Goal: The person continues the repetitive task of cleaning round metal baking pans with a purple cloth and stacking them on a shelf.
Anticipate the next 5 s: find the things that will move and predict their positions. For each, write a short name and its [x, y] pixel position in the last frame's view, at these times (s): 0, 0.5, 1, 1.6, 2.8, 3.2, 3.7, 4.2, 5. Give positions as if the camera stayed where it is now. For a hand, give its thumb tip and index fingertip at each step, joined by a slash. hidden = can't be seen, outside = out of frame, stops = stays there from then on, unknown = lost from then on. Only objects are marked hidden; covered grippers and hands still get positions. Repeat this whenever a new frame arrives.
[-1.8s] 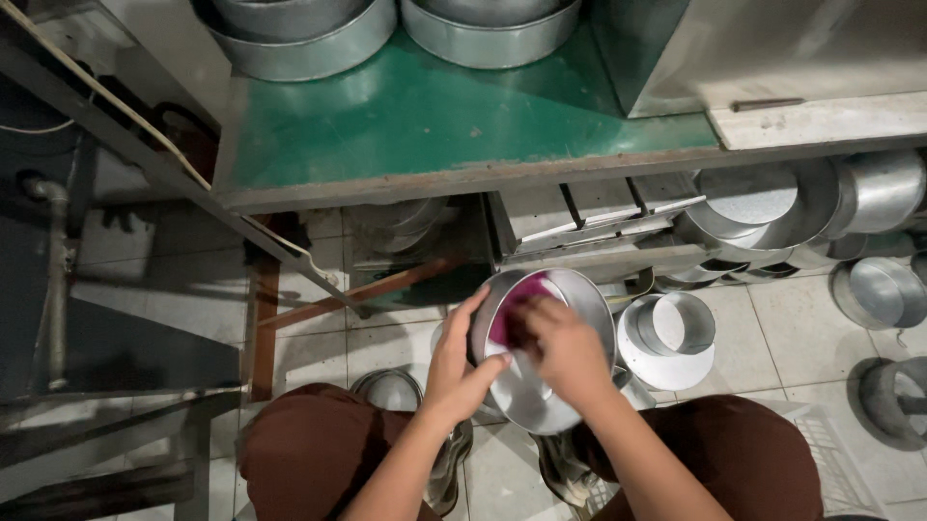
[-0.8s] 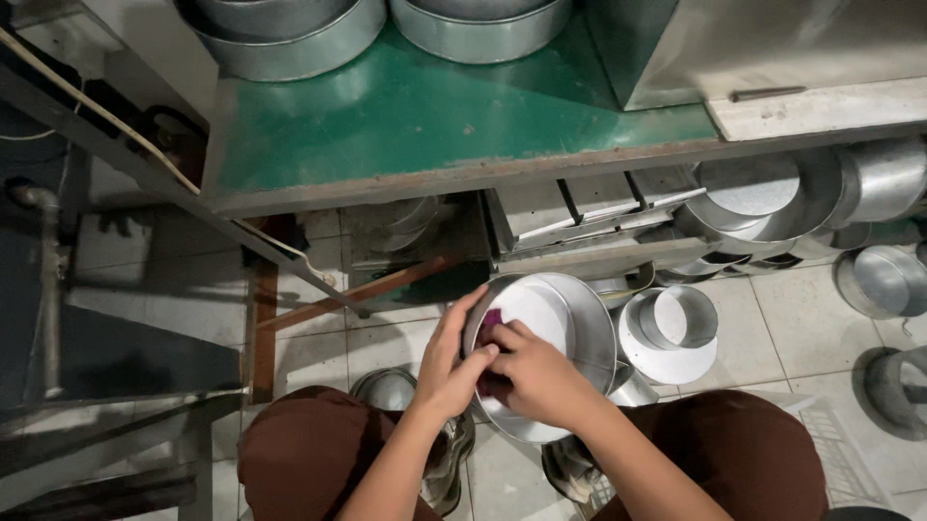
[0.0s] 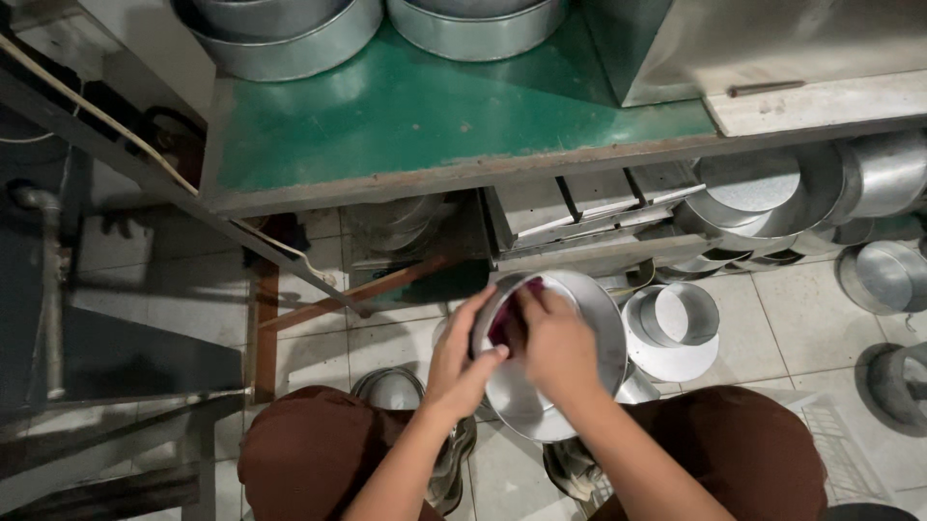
round metal baking pan: [549, 353] [527, 342] [542, 353] [520, 320] [491, 304] [499, 357] [495, 329] [529, 338] [504, 357]
purple cloth: [516, 314] [532, 316] [515, 300] [486, 362] [491, 368] [518, 318] [487, 367] [541, 307] [503, 317]
left hand: [507, 361]/[495, 295] [493, 354]/[477, 288] [501, 355]/[490, 288] [481, 334]/[459, 278] [453, 319]/[426, 275] [479, 340]/[464, 299] [469, 326]/[451, 282] [520, 347]/[502, 295] [485, 335]/[474, 293]
right hand: [513, 342]/[521, 298] [544, 359]/[542, 329] [516, 344]/[506, 323] [495, 337]/[475, 337] [497, 395]/[499, 400] [533, 341]/[515, 320] [482, 390]/[477, 392] [532, 316]/[525, 312] [505, 339]/[490, 319]

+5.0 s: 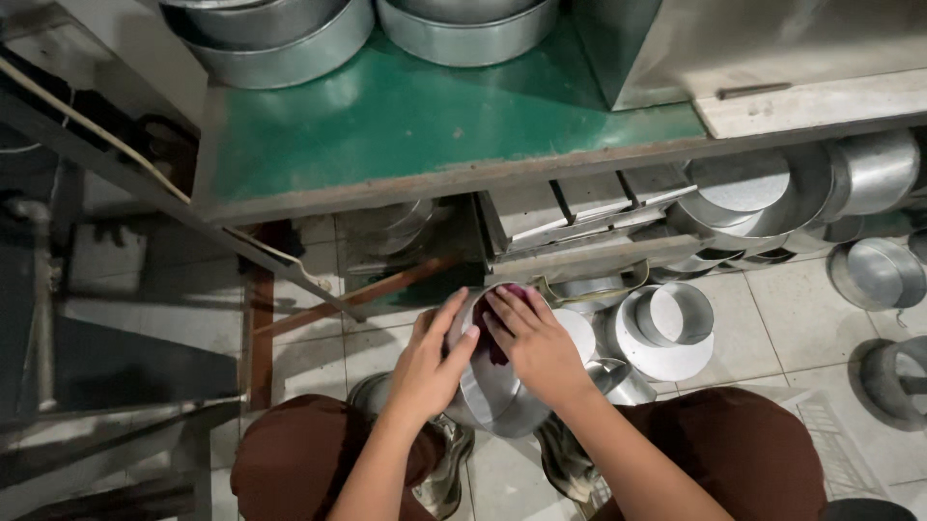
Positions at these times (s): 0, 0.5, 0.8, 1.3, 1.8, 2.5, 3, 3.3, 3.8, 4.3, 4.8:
round metal baking pan: [500, 360] [515, 325] [526, 333] [532, 328] [506, 325] [523, 329] [524, 341] [526, 338] [519, 338] [527, 349] [532, 347]
purple cloth: [498, 320] [500, 326] [558, 286] [486, 323] [501, 350] [502, 318] [520, 300] [491, 342] [500, 324] [511, 296] [487, 323]
left hand: [480, 339]/[469, 296] [480, 336]/[462, 287] [511, 357]/[491, 302] [478, 333]/[463, 289] [476, 338]/[454, 285] [461, 331]/[451, 286] [474, 339]/[464, 289] [470, 337]/[462, 289] [464, 335]/[459, 287] [465, 333]/[465, 287] [464, 330]/[469, 285]
right hand: [501, 342]/[485, 322] [496, 342]/[485, 336] [564, 291]/[550, 287] [487, 360]/[479, 320] [510, 381]/[515, 374] [521, 362]/[512, 329] [534, 346]/[520, 311] [510, 383]/[492, 349] [514, 365]/[511, 329] [523, 339]/[515, 312] [498, 376]/[480, 340]

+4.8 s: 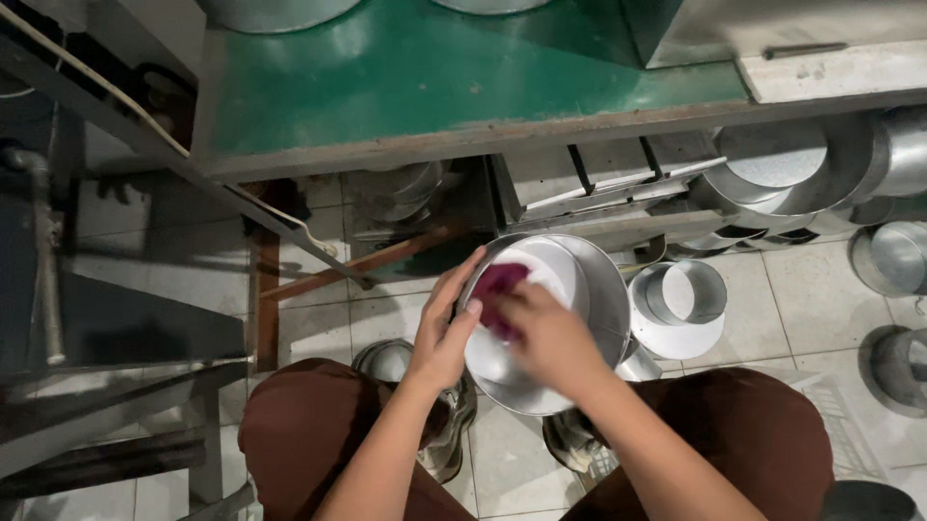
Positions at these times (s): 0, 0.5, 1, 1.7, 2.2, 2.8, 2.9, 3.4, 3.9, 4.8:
round metal baking pan: [546, 323] [541, 323] [541, 322] [551, 313] [544, 328] [521, 302] [528, 302] [524, 298] [532, 313] [512, 334]
purple cloth: [498, 295] [491, 339] [506, 277] [504, 305] [517, 282] [493, 349] [504, 311] [511, 342] [537, 258] [546, 337]
left hand: [476, 303]/[482, 255] [485, 308]/[486, 257] [476, 304]/[476, 256] [495, 309]/[491, 262] [499, 318]/[494, 270] [487, 310]/[472, 256] [498, 314]/[481, 260] [495, 316]/[478, 257] [490, 302]/[478, 253] [497, 320]/[483, 324]
right hand: [507, 349]/[490, 312] [500, 370]/[486, 351] [526, 323]/[499, 298] [499, 321]/[490, 327] [508, 327]/[497, 298] [494, 374]/[487, 371] [497, 320]/[487, 311] [498, 352]/[486, 347] [547, 302]/[532, 274] [530, 387]/[537, 372]

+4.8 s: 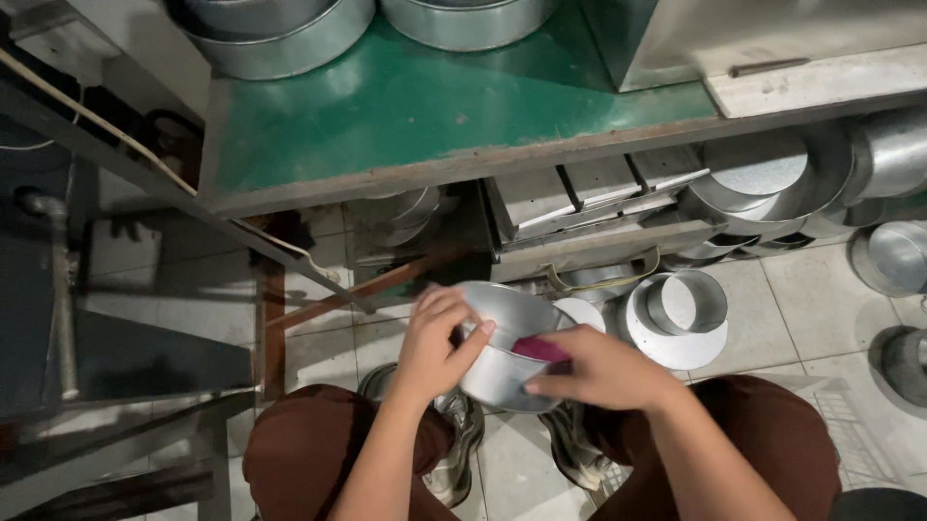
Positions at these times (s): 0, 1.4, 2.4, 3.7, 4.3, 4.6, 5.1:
round metal baking pan: [507, 347] [474, 330] [489, 321] [501, 302] [481, 292] [506, 293] [525, 320]
purple cloth: [539, 349] [529, 306] [561, 276] [464, 334] [514, 297] [470, 323] [522, 268]
left hand: [492, 335]/[479, 340] [420, 299]/[419, 352] [413, 302]/[414, 302] [406, 298]/[456, 314] [393, 298]/[431, 296] [414, 299]/[460, 291] [461, 396]/[424, 412]
right hand: [526, 398]/[533, 384] [514, 341]/[526, 303] [573, 284]/[553, 282] [472, 384]/[454, 342] [510, 338]/[507, 294] [463, 385]/[461, 338] [610, 285]/[569, 290]

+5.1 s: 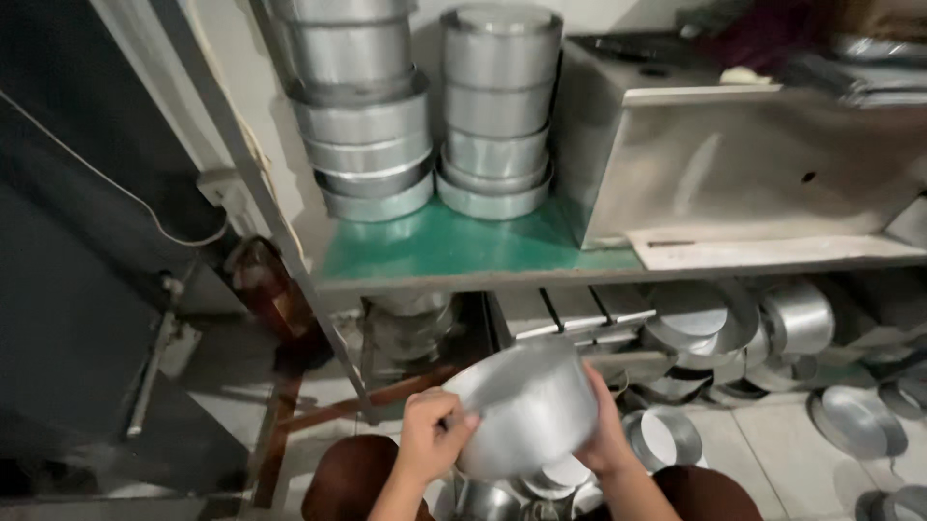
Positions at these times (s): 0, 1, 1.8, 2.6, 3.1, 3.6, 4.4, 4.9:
round metal baking pan: [521, 410] [531, 184] [511, 3] [506, 12] [502, 10] [502, 10] hidden hidden
purple cloth: [522, 344] [643, 188] outside outside [591, 211] [588, 429] [503, 488] [493, 473]
left hand: [478, 417]/[446, 442] [501, 237]/[433, 155] [494, 6]/outside [492, 20]/outside [495, 347]/[484, 329] [512, 456]/[503, 423] [488, 497]/[481, 470] [478, 483]/[460, 441]
right hand: [583, 373]/[555, 377] [630, 190]/[621, 208] outside outside unknown

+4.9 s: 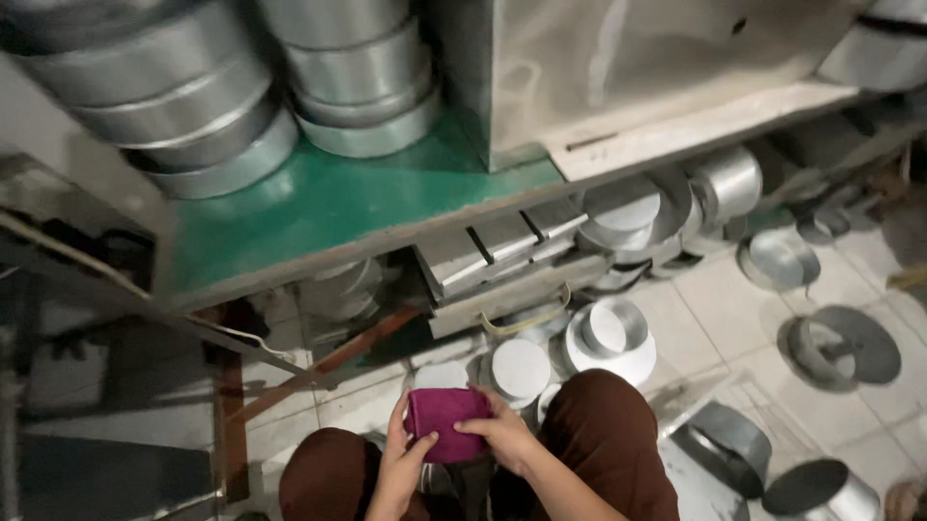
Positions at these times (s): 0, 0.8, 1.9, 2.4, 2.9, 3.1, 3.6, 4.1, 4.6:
purple cloth: [448, 424] [456, 420] [455, 448] [452, 449] [505, 397] [519, 361] [502, 400] [506, 412] [514, 415]
left hand: [435, 438]/[409, 398] [441, 436]/[433, 403] [453, 439]/[460, 425] [461, 423]/[459, 414] [447, 374]/[444, 351] [391, 409]/[389, 397] outside outside outside
right hand: [456, 433]/[463, 392] [451, 432]/[450, 400] [457, 413]/[442, 428] [464, 461]/[449, 442] [498, 396]/[485, 384] [527, 364]/[519, 356] [505, 390]/[505, 382] [505, 408]/[501, 403] [511, 415]/[506, 412]

